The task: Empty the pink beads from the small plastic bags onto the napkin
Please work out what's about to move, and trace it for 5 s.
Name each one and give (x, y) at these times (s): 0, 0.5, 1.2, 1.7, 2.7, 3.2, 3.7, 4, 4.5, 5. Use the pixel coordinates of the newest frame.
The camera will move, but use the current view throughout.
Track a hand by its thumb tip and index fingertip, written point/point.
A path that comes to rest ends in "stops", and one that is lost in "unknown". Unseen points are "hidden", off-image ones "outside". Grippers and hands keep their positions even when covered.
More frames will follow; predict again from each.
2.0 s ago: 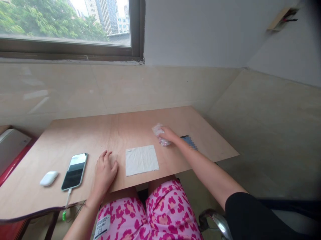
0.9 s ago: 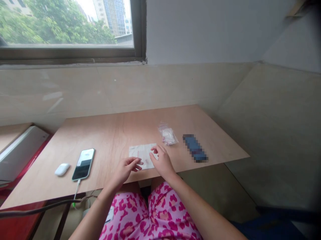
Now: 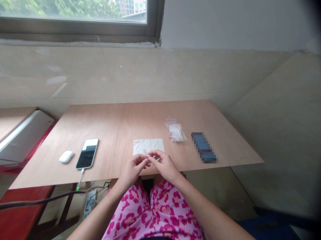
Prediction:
small clear plastic bag: (148, 159) (146, 160) (148, 160) (147, 162) (149, 155) (152, 152) (152, 149) (150, 146) (151, 147) (153, 145)
left hand: (149, 159)/(150, 162) (149, 161)/(146, 165) (143, 161)/(142, 166) (145, 162)/(150, 157) (140, 153)/(141, 151) (138, 154)/(141, 150) (125, 141)/(128, 137) (124, 136)/(128, 135) (139, 151)/(144, 147) (145, 146)/(141, 135)
right hand: (149, 158)/(148, 156) (148, 161)/(145, 161) (153, 161)/(153, 165) (151, 162)/(151, 166) (156, 149)/(157, 152) (161, 146)/(161, 147) (159, 141)/(156, 143) (155, 139)/(153, 142) (155, 138)/(153, 140) (160, 137)/(157, 138)

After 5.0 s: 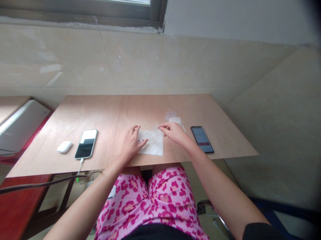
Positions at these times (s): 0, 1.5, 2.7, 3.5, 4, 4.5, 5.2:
small clear plastic bag: (153, 136) (163, 141) (161, 140) (121, 123) (128, 125) stops
small clear plastic bag: hidden hidden hidden (175, 124) (174, 124) (176, 119) (149, 149)
left hand: (145, 137)/(141, 126) (143, 151)/(137, 135) (137, 156)/(139, 151) (123, 125)/(123, 121) (128, 128)/(129, 126) (139, 135)/(139, 133) (145, 148)/(141, 145)
right hand: (161, 128)/(158, 130) (170, 139)/(169, 139) (169, 138)/(167, 138) (180, 122)/(182, 119) (177, 120)/(176, 118) (180, 117)/(179, 117) (158, 147)/(155, 148)

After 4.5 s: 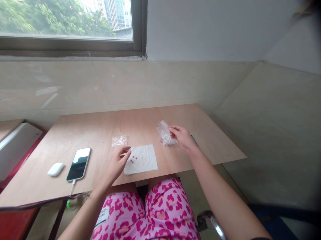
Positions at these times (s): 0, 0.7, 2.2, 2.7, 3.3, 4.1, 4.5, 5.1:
small clear plastic bag: (165, 131) (141, 164) (143, 171) (144, 174) (138, 179) (138, 180) (132, 161) (137, 156)
left hand: (131, 150)/(132, 148) (136, 162)/(134, 160) (143, 175)/(138, 183) (148, 180)/(146, 177) (147, 185)/(145, 175) (146, 189)/(146, 173) (136, 166)/(134, 157) (136, 160)/(135, 154)
right hand: (168, 129)/(167, 129) (148, 161)/(147, 162) (146, 172)/(148, 174) (144, 175)/(141, 179) (143, 181)/(144, 186) (143, 184)/(140, 178) (147, 154)/(144, 150) (145, 145)/(139, 143)

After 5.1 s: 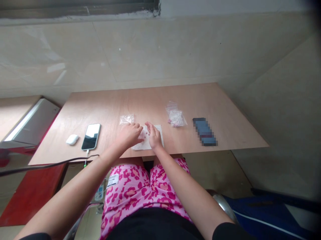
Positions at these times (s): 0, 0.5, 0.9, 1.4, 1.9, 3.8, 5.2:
small clear plastic bag: (142, 133) (145, 134) (146, 133) (137, 132) (120, 124) (125, 121) (125, 121)
small clear plastic bag: hidden hidden hidden hidden (176, 117) (139, 141) (148, 156)
left hand: (142, 138)/(141, 133) (146, 135)/(148, 132) (147, 134)/(149, 131) (140, 135)/(140, 127) (119, 113)/(125, 114) unknown
right hand: (152, 125)/(146, 123) (153, 125)/(145, 123) (153, 125)/(145, 123) (158, 124)/(149, 122) (152, 146)/(152, 145) (135, 149)/(131, 148) (145, 157)/(147, 152)

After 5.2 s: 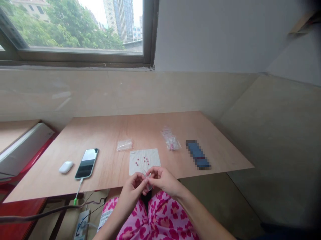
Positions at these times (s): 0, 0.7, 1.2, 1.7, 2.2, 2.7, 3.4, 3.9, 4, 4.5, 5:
small clear plastic bag: (147, 181) (143, 182) (144, 181) (144, 182) (145, 184) (144, 184) (144, 188) (144, 196) (144, 197) (138, 165) (141, 158)
left hand: (148, 178)/(146, 183) (145, 177)/(146, 186) (144, 179)/(148, 183) (144, 180)/(146, 185) (142, 187)/(140, 193) (142, 187)/(140, 196) (151, 193)/(151, 187) (151, 203)/(149, 208) (151, 204)/(148, 208) (142, 172)/(139, 164) (141, 164)/(140, 158)
right hand: (145, 182)/(147, 177) (143, 181)/(145, 180) (144, 179)/(143, 176) (144, 182)/(140, 178) (149, 182)/(145, 184) (146, 189)/(143, 193) (145, 192)/(142, 193) (147, 208)/(136, 199) (146, 207)/(137, 201) (151, 154)/(147, 155) (152, 148)/(146, 147)

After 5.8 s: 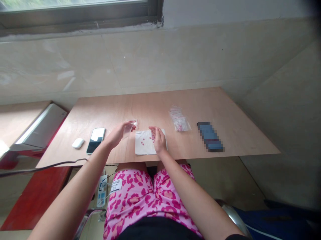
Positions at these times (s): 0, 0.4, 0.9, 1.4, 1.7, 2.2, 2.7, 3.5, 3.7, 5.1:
small clear plastic bag: (181, 123) (181, 123) (181, 123) (179, 123) (175, 127) (152, 149) (149, 148) (149, 161) (150, 161) (150, 158)
left hand: (130, 121)/(136, 123) (134, 123)/(132, 115) (139, 131)/(134, 117) (143, 144)/(142, 135) (152, 157)/(152, 150) (149, 151)/(149, 145) (141, 144)/(143, 143) (151, 152)/(148, 162) (150, 151)/(149, 161) (149, 160)/(146, 166)
right hand: (158, 129)/(151, 129) (157, 129)/(151, 129) (170, 120)/(168, 119) (186, 121)/(185, 121) (177, 126)/(177, 123) (156, 144)/(157, 145) (155, 148)/(154, 144) (148, 159)/(150, 155) (149, 157)/(152, 152) (151, 162)/(156, 159)

